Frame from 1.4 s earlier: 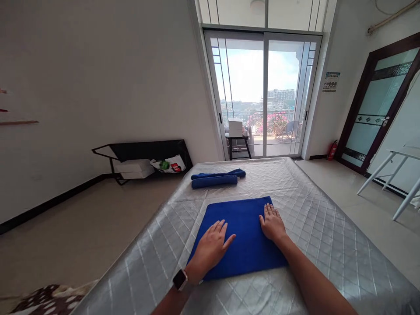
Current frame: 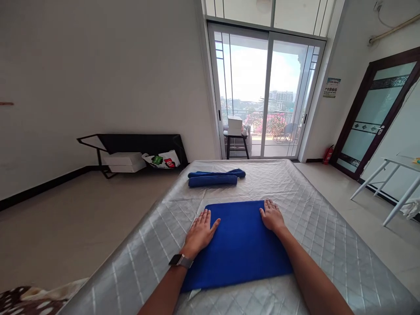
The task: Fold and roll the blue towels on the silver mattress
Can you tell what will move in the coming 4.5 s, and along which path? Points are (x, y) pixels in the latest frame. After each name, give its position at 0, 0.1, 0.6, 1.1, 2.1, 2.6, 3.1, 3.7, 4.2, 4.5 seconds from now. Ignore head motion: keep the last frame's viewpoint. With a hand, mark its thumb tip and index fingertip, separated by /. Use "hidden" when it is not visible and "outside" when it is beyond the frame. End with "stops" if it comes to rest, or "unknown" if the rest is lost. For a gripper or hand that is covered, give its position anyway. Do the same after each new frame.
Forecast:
left hand: (217, 221)/(208, 212) (219, 219)/(210, 210) (261, 213)/(259, 202) (212, 215)/(206, 208) (225, 220)/(223, 209) (244, 235)/(240, 221) (211, 236)/(204, 223) (218, 236)/(214, 222) (262, 250)/(260, 231) (208, 240)/(206, 227)
right hand: (260, 208)/(265, 200) (260, 208)/(264, 200) (261, 210)/(263, 200) (261, 208)/(265, 199) (262, 222)/(266, 211) (262, 222)/(266, 211) (263, 221)/(266, 209) (267, 242)/(270, 226) stops

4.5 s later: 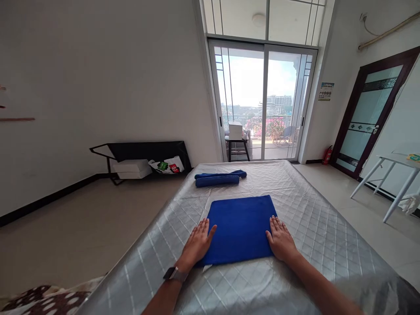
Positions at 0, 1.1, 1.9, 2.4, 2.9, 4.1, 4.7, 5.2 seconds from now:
left hand: (214, 231)/(212, 221) (255, 222)/(253, 211) (222, 215)/(212, 208) (221, 216)/(213, 208) (259, 213)/(258, 204) (223, 207)/(216, 202) (260, 220)/(259, 210) (218, 228)/(214, 217)
right hand: (266, 230)/(269, 217) (262, 212)/(265, 203) (262, 211)/(266, 203) (261, 201)/(264, 195) (261, 203)/(263, 196) (263, 208)/(266, 199) (262, 215)/(266, 205) (262, 214)/(266, 205)

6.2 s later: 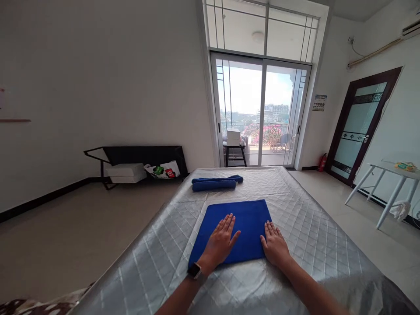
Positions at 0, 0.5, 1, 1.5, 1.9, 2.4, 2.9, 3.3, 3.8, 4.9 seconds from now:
left hand: (239, 232)/(236, 217) (234, 235)/(232, 223) (216, 233)/(212, 221) (213, 236)/(212, 224) (219, 230)/(215, 218) (248, 219)/(247, 210) (217, 219)/(210, 212) (218, 220)/(210, 212) (230, 219)/(227, 213) (216, 215)/(207, 209)
right hand: (261, 234)/(264, 222) (261, 235)/(264, 222) (261, 235)/(264, 222) (255, 215)/(260, 207) (254, 216)/(259, 208) (256, 217)/(259, 208) (256, 216)/(260, 208) (255, 206)/(259, 200) stops

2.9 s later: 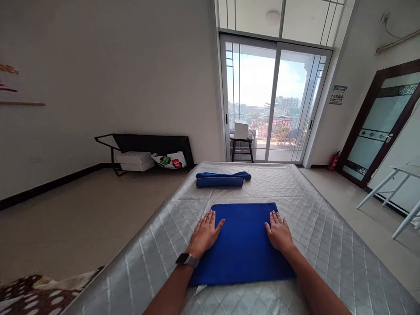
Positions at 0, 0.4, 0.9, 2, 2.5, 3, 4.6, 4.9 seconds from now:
left hand: (222, 222)/(215, 212) (222, 222)/(214, 212) (236, 223)/(233, 214) (220, 216)/(211, 208) (220, 216)/(211, 208) (246, 220)/(241, 209) (212, 232)/(209, 220) (259, 241)/(253, 224)
right hand: (266, 222)/(270, 212) (265, 210)/(269, 202) (264, 211)/(268, 203) (266, 210)/(270, 202) (267, 227)/(272, 215) (266, 227)/(270, 216) (271, 244)/(274, 229) (271, 245)/(273, 229)

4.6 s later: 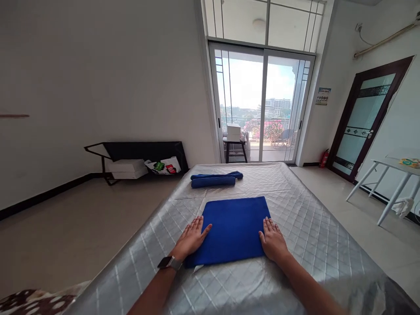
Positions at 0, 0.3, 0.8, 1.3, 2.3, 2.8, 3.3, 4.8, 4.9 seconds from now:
folded blue towel: (234, 229) (234, 229) (234, 229) (234, 228) (234, 227) (234, 230) (258, 232) (265, 178) (265, 177)
left hand: (206, 226)/(203, 217) (249, 229)/(244, 216) (202, 251)/(206, 235) (193, 265)/(197, 258) (190, 260)/(198, 257) (186, 264)/(195, 256) (195, 213)/(203, 204) (245, 195)/(245, 195) (239, 202)/(240, 202)
right hand: (260, 231)/(263, 219) (259, 231)/(262, 219) (259, 231)/(262, 219) (271, 249)/(265, 249) (276, 242)/(270, 242) (280, 243)/(272, 240) (317, 201)/(310, 192) (289, 187)/(286, 189) (284, 187)/(281, 188)

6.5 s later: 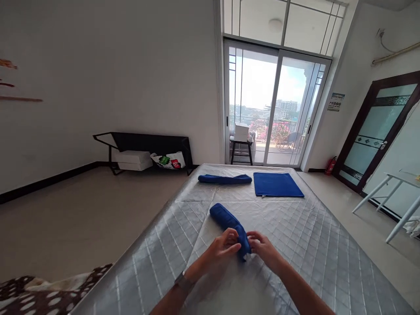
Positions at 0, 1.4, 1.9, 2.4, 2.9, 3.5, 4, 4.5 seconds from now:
blue towel with white tag: (231, 227) (237, 233) (236, 231) (239, 225) (239, 226) (238, 225) (238, 234) (238, 273)
left hand: (242, 249)/(241, 241) (240, 247)/(240, 253) (239, 234)/(241, 241) (228, 231)/(228, 236) (240, 239)/(240, 245) (240, 249)/(244, 240) (226, 237)/(229, 236) (70, 211)/(96, 198)
right hand: (244, 240)/(243, 239) (246, 238)/(245, 236) (240, 258)/(239, 234) (248, 233)/(249, 229) (249, 234)/(246, 233) (245, 240)/(242, 234) (248, 246)/(247, 244) (411, 234)/(380, 217)

